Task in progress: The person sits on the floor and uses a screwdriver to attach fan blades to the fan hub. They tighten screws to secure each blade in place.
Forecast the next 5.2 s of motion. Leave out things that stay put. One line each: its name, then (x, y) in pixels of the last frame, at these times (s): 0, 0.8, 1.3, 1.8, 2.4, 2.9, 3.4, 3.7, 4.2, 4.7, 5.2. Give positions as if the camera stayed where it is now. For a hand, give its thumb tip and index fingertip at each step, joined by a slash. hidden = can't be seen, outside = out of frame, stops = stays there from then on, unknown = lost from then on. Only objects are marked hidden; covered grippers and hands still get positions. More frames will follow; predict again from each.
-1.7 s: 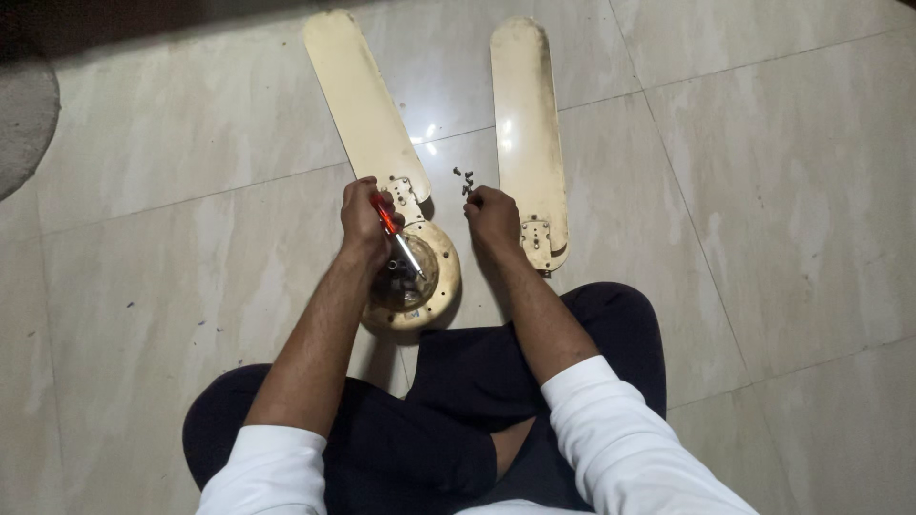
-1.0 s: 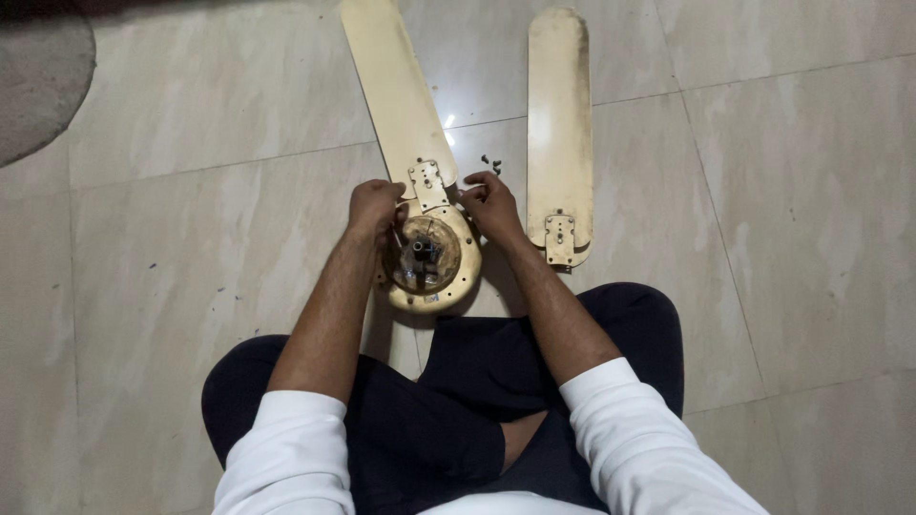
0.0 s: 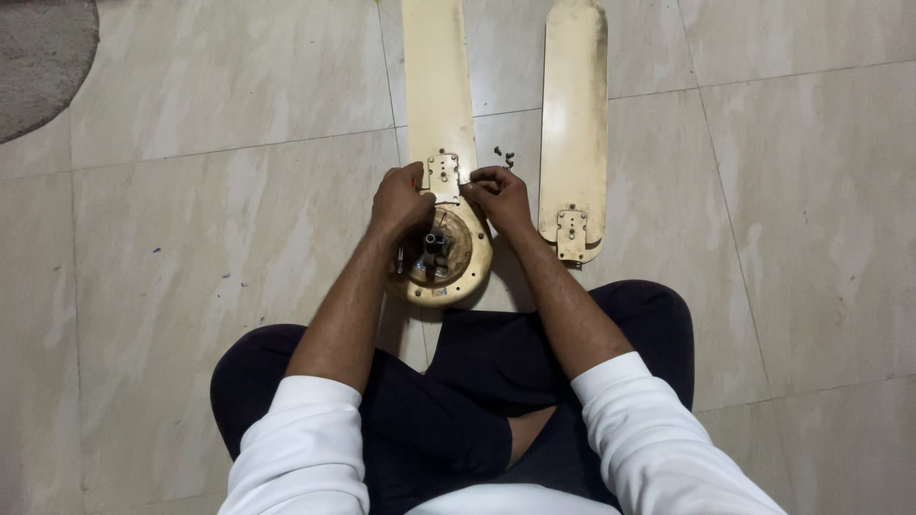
red-handled screwdriver: (399, 253) hidden hidden hidden hidden hidden hidden hidden (547, 239) (541, 229) (542, 242)
cream fan blade with bracket: (437, 86) (476, 81) (519, 65) (592, 86) (598, 110) (607, 108) (611, 101) (617, 106) (612, 95) (610, 92) (591, 93)
cream fan blade with grimy edge: (574, 132) (574, 132) (574, 132) (574, 132) hidden hidden hidden hidden hidden (675, 85) (670, 46)
left hand: (429, 198)/(422, 186) (436, 197)/(428, 168) (454, 204)/(438, 178) (543, 164)/(527, 167) (563, 192)/(560, 175) (583, 208)/(563, 190) (593, 206)/(555, 184) (583, 201)/(572, 189) (584, 185)/(575, 178) (570, 175)/(558, 162) (568, 193)/(564, 175)
right hand: (467, 187)/(474, 172) (474, 180)/(481, 169) (517, 163)/(523, 153) (603, 166)/(601, 152) (606, 200)/(607, 191) (606, 186)/(615, 189) (601, 174)/(603, 187) (606, 173)/(613, 187) (610, 149)/(599, 160) (676, 154)/(662, 159) (677, 141)/(659, 148)

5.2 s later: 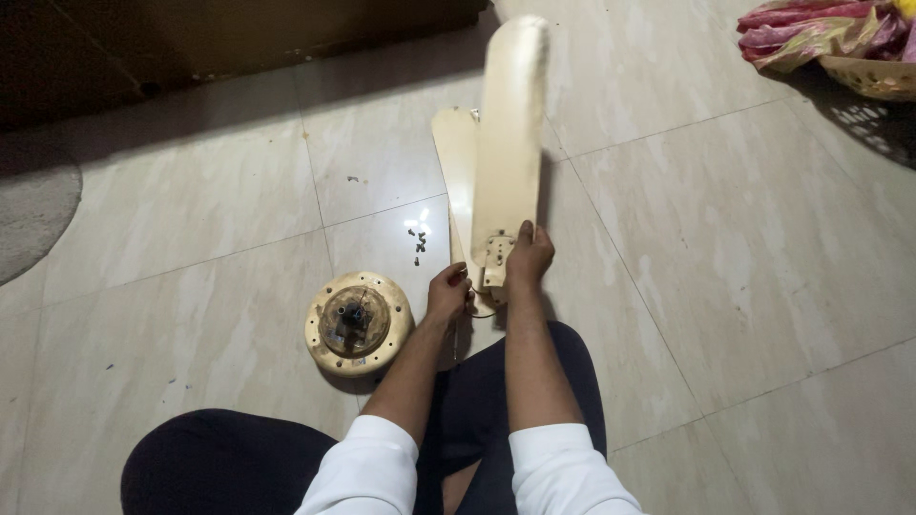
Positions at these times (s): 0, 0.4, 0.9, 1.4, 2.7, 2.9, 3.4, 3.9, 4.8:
red-handled screwdriver: (457, 329) (453, 311) (353, 319) (299, 319) (299, 314) (298, 296) (301, 298) (306, 300) (303, 338)
cream fan blade with grimy edge: (510, 154) (491, 194) (407, 171) (326, 197) (353, 186) (354, 187) (358, 193) (361, 190) (364, 197)
left hand: (469, 280)/(465, 266) (453, 260)/(466, 260) (388, 266)/(387, 257) (316, 253)/(316, 246) (327, 284)/(317, 259) (320, 284)/(313, 258) (322, 288)/(314, 260) (325, 289)/(319, 262) (326, 277)/(316, 264)
right hand: (528, 222)/(520, 230) (512, 234)/(503, 237) (420, 238)/(417, 232) (341, 265)/(355, 234) (358, 267)/(374, 250) (350, 265)/(366, 249) (352, 270)/(368, 253) (403, 248)/(404, 240) (396, 271)/(397, 263)

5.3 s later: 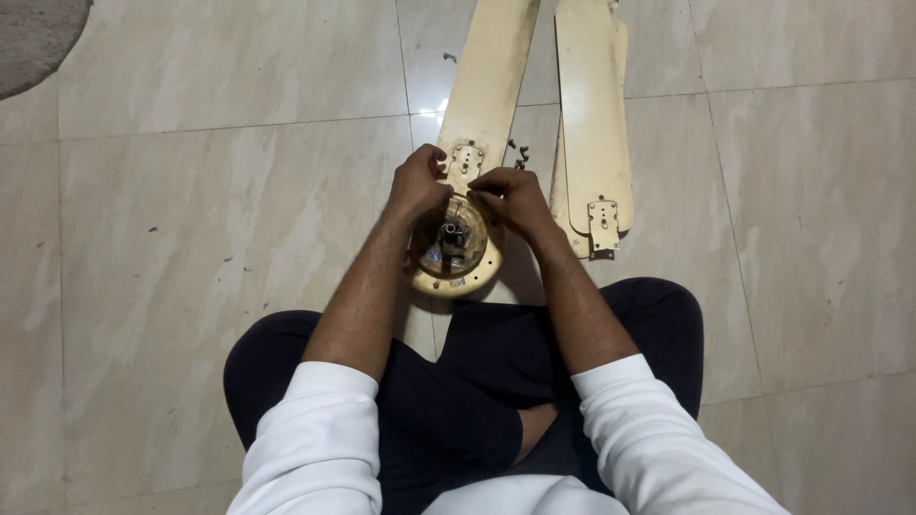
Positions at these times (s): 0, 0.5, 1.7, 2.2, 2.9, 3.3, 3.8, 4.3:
red-handled screwdriver: (422, 200) (432, 169) (434, 172) (435, 170) (437, 171) (438, 170) (438, 181) (439, 193)
left hand: (450, 189)/(440, 159) (451, 189)/(443, 157) (447, 192)/(446, 161) (448, 191)/(447, 159) (446, 187)/(447, 160) (447, 185)/(447, 159) (449, 183)/(451, 160) (449, 136)/(460, 114)

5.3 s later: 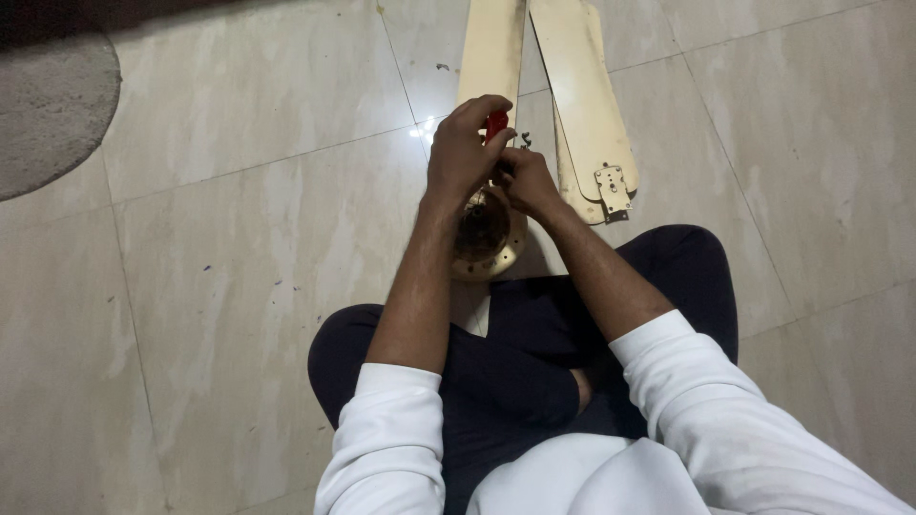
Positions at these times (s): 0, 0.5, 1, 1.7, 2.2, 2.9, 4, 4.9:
red-handled screwdriver: (495, 130) (497, 129) (494, 137) (506, 142) (506, 155) (507, 153) (510, 145) (489, 138)
cream fan blade with grimy edge: (492, 69) (492, 66) (493, 69) (505, 70) (507, 69) (509, 77) (498, 75) (490, 73)
left hand: (512, 132)/(508, 103) (514, 132)/(509, 103) (515, 133)/(510, 106) (522, 141)/(523, 116) (522, 150)/(525, 118) (525, 153)/(528, 121) (512, 146)/(519, 115) (492, 130)/(498, 107)
right hand: (495, 174)/(485, 162) (496, 176)/(486, 158) (489, 174)/(494, 163) (497, 175)/(501, 161) (500, 176)/(499, 172) (499, 179)/(504, 172) (491, 178)/(487, 163) (487, 160)/(480, 151)

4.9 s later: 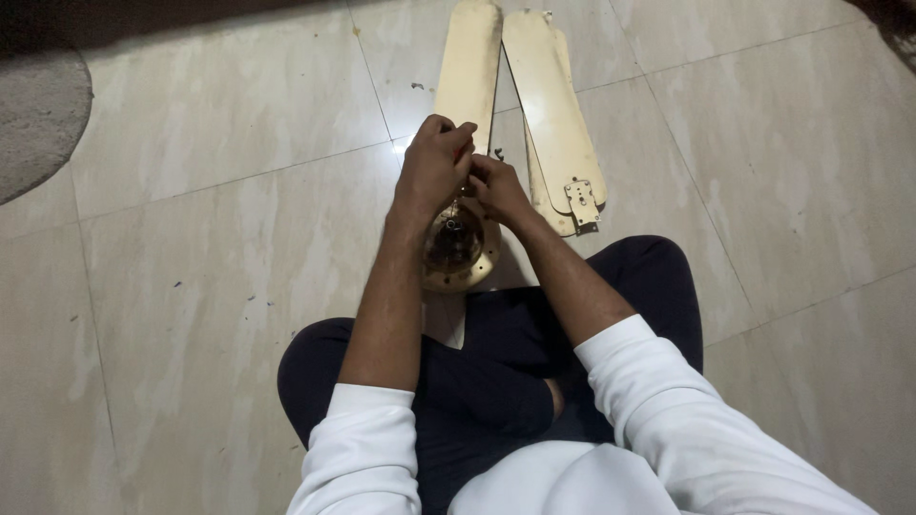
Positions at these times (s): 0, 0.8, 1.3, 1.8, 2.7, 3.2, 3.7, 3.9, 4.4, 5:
red-handled screwdriver: (468, 154) (467, 160) (464, 154) (467, 159) (458, 164) (455, 179) (413, 134) (377, 151) (394, 179) (407, 201)
cream fan blade with grimy edge: (468, 92) (485, 88) (459, 89) (432, 92) (433, 92) (438, 98) (428, 103) stops
small dark screw: hidden hidden hidden hidden hidden hidden hidden hidden (489, 168) (469, 169)
left hand: (471, 147)/(476, 125) (484, 159)/(487, 137) (477, 153)/(472, 130) (477, 155)/(479, 136) (485, 155)/(475, 135) (467, 155)/(466, 139) (396, 99)/(380, 78) (337, 95)/(339, 85) (414, 193)/(401, 196) (422, 216)/(400, 187)
right hand: (466, 176)/(459, 167) (477, 176)/(494, 148) (480, 175)/(485, 161) (462, 162)/(460, 170) (463, 169)/(459, 171) (467, 173)/(467, 160) (501, 174)/(502, 171) (496, 176)/(498, 169) (488, 176)/(490, 162) (470, 173)/(473, 167)

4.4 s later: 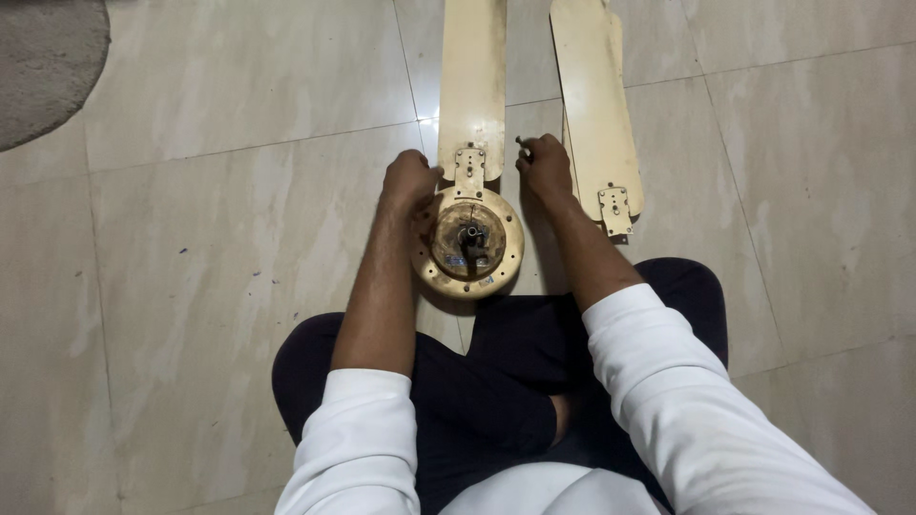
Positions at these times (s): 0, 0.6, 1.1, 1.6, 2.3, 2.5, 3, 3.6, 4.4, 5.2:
red-handled screwdriver: (424, 157) (433, 179) (424, 214) (426, 220) (423, 218) (422, 218) (428, 218) (428, 193) (438, 177) (438, 159)
small dark screw: (522, 153) (502, 153) (452, 188) (448, 193) (445, 192) (445, 192) (449, 197) hidden hidden (447, 194)
left hand: (442, 172)/(427, 173) (447, 197)/(427, 163) (440, 186)/(438, 170) (437, 185)/(440, 178) (439, 181)/(443, 174) (438, 180)/(440, 178) (445, 184)/(441, 173) (418, 146)/(420, 125) (447, 168)/(438, 145) (430, 146)/(429, 124)
right hand: (520, 161)/(524, 147) (502, 157)/(507, 151) (454, 192)/(455, 179) (458, 196)/(455, 191) (456, 208)/(463, 197) (460, 201)/(465, 187) (454, 203)/(456, 191) (460, 198)/(463, 193) (455, 189)/(469, 191) (470, 212)/(466, 192)

